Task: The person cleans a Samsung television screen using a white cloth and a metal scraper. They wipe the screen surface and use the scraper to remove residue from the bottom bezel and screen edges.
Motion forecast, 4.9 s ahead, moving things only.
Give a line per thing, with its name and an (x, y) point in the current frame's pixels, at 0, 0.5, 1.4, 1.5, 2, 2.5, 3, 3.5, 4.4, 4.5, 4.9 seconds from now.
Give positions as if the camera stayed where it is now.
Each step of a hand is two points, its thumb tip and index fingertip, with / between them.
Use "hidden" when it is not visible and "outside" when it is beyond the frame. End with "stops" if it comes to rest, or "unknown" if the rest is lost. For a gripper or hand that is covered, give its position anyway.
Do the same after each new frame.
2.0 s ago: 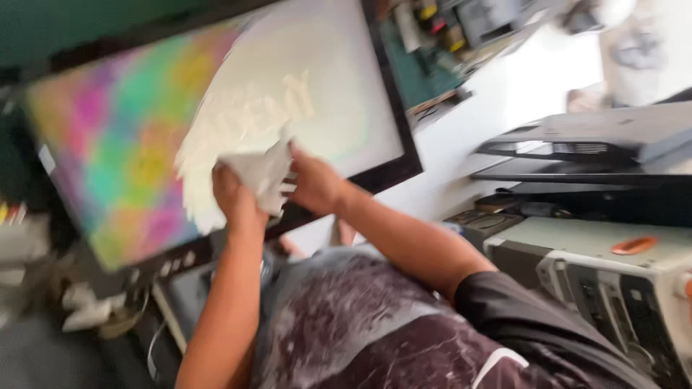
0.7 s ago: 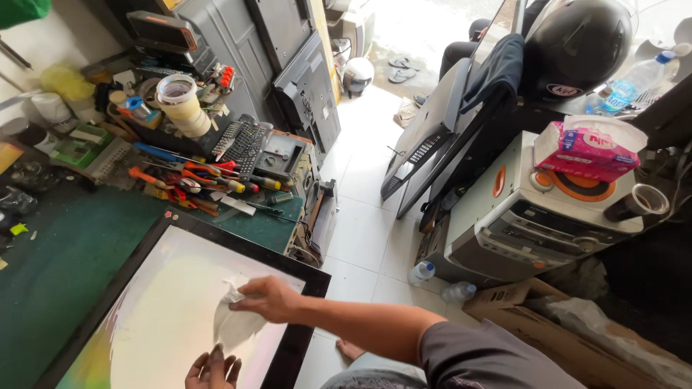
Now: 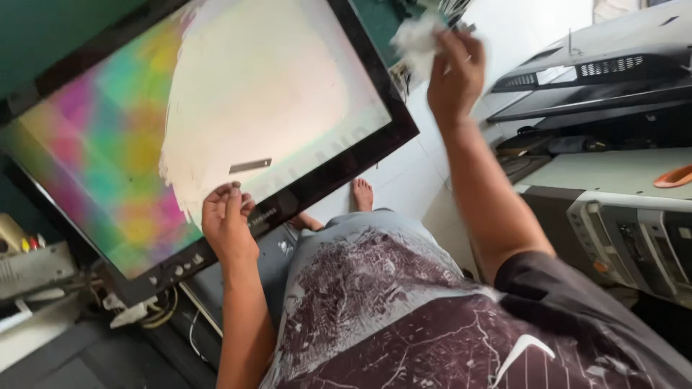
white wiping tissue: (417, 40) (295, 163) outside outside (73, 59) outside outside (386, 83) (351, 97) (349, 55) outside
left hand: (235, 190)/(230, 188) (220, 218)/(215, 217) (179, 272)/(178, 268) (170, 281)/(171, 278) (136, 306)/(144, 302) (166, 296)/(167, 293) (192, 267)/(191, 265) (221, 247)/(216, 244) (200, 301)/(201, 298) (192, 300)/(194, 296) (157, 302)/(158, 298)
right hand: (444, 47)/(439, 32) (309, 199)/(293, 185) outside outside (71, 122)/(65, 72) (185, 35)/outside outside (399, 100)/(383, 93) (367, 112)/(355, 105) (355, 79)/(346, 65) outside

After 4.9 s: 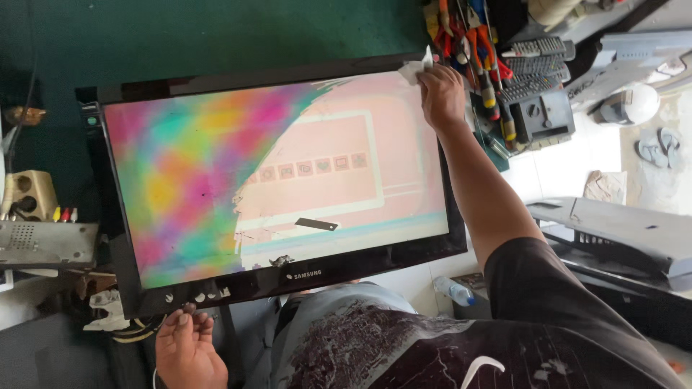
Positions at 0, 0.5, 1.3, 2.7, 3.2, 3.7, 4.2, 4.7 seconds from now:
white wiping tissue: (416, 68) (321, 73) (437, 163) (230, 263) (274, 247) (324, 237) (369, 224) (376, 217)
left hand: (181, 318)/(178, 312) (158, 319)/(156, 315) (227, 311)/(220, 309) (141, 347)/(139, 343) (175, 345)/(171, 342) (220, 316)/(216, 312) (214, 324)/(210, 320) (193, 315)/(189, 312)
right hand: (418, 79)/(416, 73) (332, 89)/(318, 84) (439, 178)/(435, 171) (244, 259)/(239, 265) (294, 255)/(292, 252) (342, 247)/(336, 241) (376, 220)/(366, 218) (377, 225)/(371, 213)

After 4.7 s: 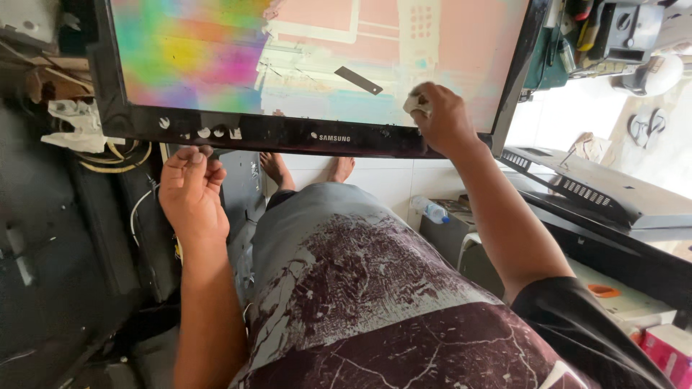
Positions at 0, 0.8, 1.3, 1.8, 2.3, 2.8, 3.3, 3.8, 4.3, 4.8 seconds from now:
white wiping tissue: (416, 104) (398, 119) (405, 116) (371, 111) (369, 118) (286, 108) (185, 100) (159, 100) (190, 106) (338, 118)
crumpled white tissue: (80, 126) (80, 126) (80, 126) (80, 126) (80, 126) (80, 126) (80, 126) (80, 126) (80, 126) (103, 120)
left hand: (200, 155)/(194, 151) (180, 144)/(173, 139) (172, 156)/(166, 153) (161, 164)/(157, 160) (150, 178)/(146, 175) (147, 184)/(144, 181) (128, 223)/(124, 218) (122, 240)/(120, 238) (113, 193)/(113, 189) (122, 146)/(103, 135)
right hand: (413, 114)/(413, 97) (398, 125)/(405, 111) (418, 121)/(407, 113) (373, 122)/(370, 111) (377, 125)/(364, 120) (292, 117)/(283, 113) (198, 102)/(185, 106) (175, 93)/(167, 101) (204, 91)/(191, 107) (345, 117)/(339, 121)

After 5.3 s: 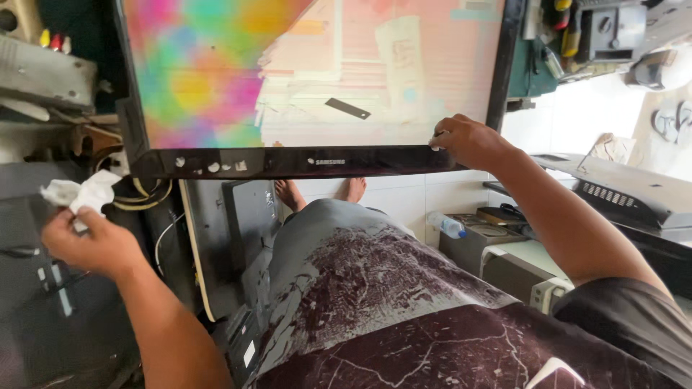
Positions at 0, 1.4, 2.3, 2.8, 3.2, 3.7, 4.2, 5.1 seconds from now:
white wiping tissue: (437, 142) (408, 139) (384, 151) (372, 114) (366, 127) (371, 165) hidden hidden
crumpled white tissue: (83, 193) (359, 128) (327, 139) (331, 146) (319, 150) (336, 156) (346, 160) (319, 167)
left hand: (77, 211)/(69, 211) (340, 130)/(351, 137) (304, 138)/(316, 148) (297, 152)/(307, 161) (295, 149)/(297, 158) (306, 153)/(305, 147) (329, 169)/(337, 154) (299, 172)/(309, 166)
right hand: (452, 146)/(433, 148) (411, 142)/(412, 125) (388, 154)/(387, 140) (379, 113)/(373, 104) (373, 125)/(366, 117) (367, 167)/(363, 153) (348, 167)/(354, 158) (329, 172)/(319, 162)

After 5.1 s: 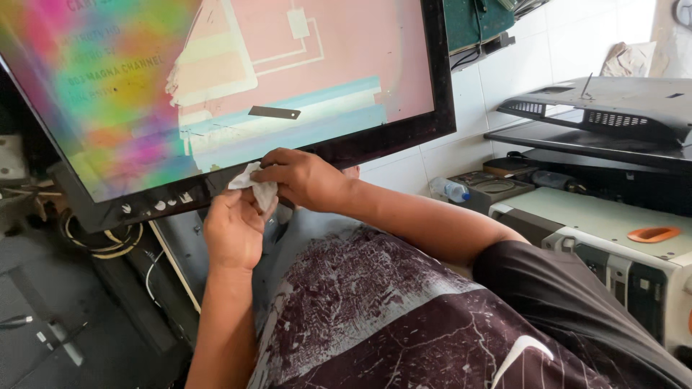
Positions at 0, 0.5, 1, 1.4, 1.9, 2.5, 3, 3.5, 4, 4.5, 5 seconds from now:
crumpled white tissue: (255, 184) (301, 159) (420, 115) (224, 198) (418, 128) (96, 214) (80, 196) (82, 151) (99, 222) (195, 184) (410, 49)
left hand: (238, 192)/(247, 183) (141, 237)/(150, 220) (170, 244)/(172, 236) (168, 270)/(170, 261) (152, 263)/(156, 256) (138, 296)/(146, 284) (144, 307)/(151, 298) (137, 304)/(145, 292) (140, 289)/(147, 278) (150, 275)/(157, 265) (170, 231)/(174, 219)
right hand: (272, 184)/(257, 177) (319, 160)/(302, 156) (434, 116)/(421, 104) (240, 186)/(229, 187) (417, 143)/(418, 126) (117, 208)/(108, 208) (86, 168)/(71, 174) (93, 140)/(93, 144) (114, 208)/(114, 212) (214, 177)/(202, 178) (421, 58)/(415, 46)

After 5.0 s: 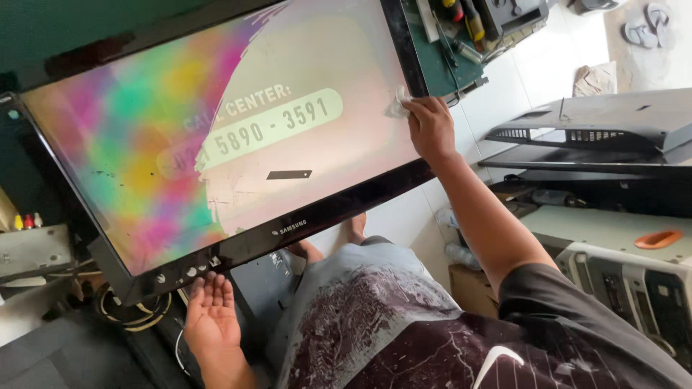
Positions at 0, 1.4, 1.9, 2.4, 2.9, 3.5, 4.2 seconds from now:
crumpled white tissue: (398, 105) (250, 172) (254, 205) (272, 193) (270, 233) (207, 221) (89, 172)
left hand: (199, 293)/(201, 282) (261, 190)/(223, 171) (258, 215)/(220, 204) (274, 228)/(230, 204) (272, 235)/(259, 221) (198, 228)/(192, 216) (133, 333)/(138, 328)
right hand: (409, 111)/(402, 102) (252, 170)/(236, 176) (273, 210)/(252, 199) (290, 202)/(276, 177) (287, 227)/(269, 223) (212, 227)/(203, 213) (96, 177)/(93, 170)

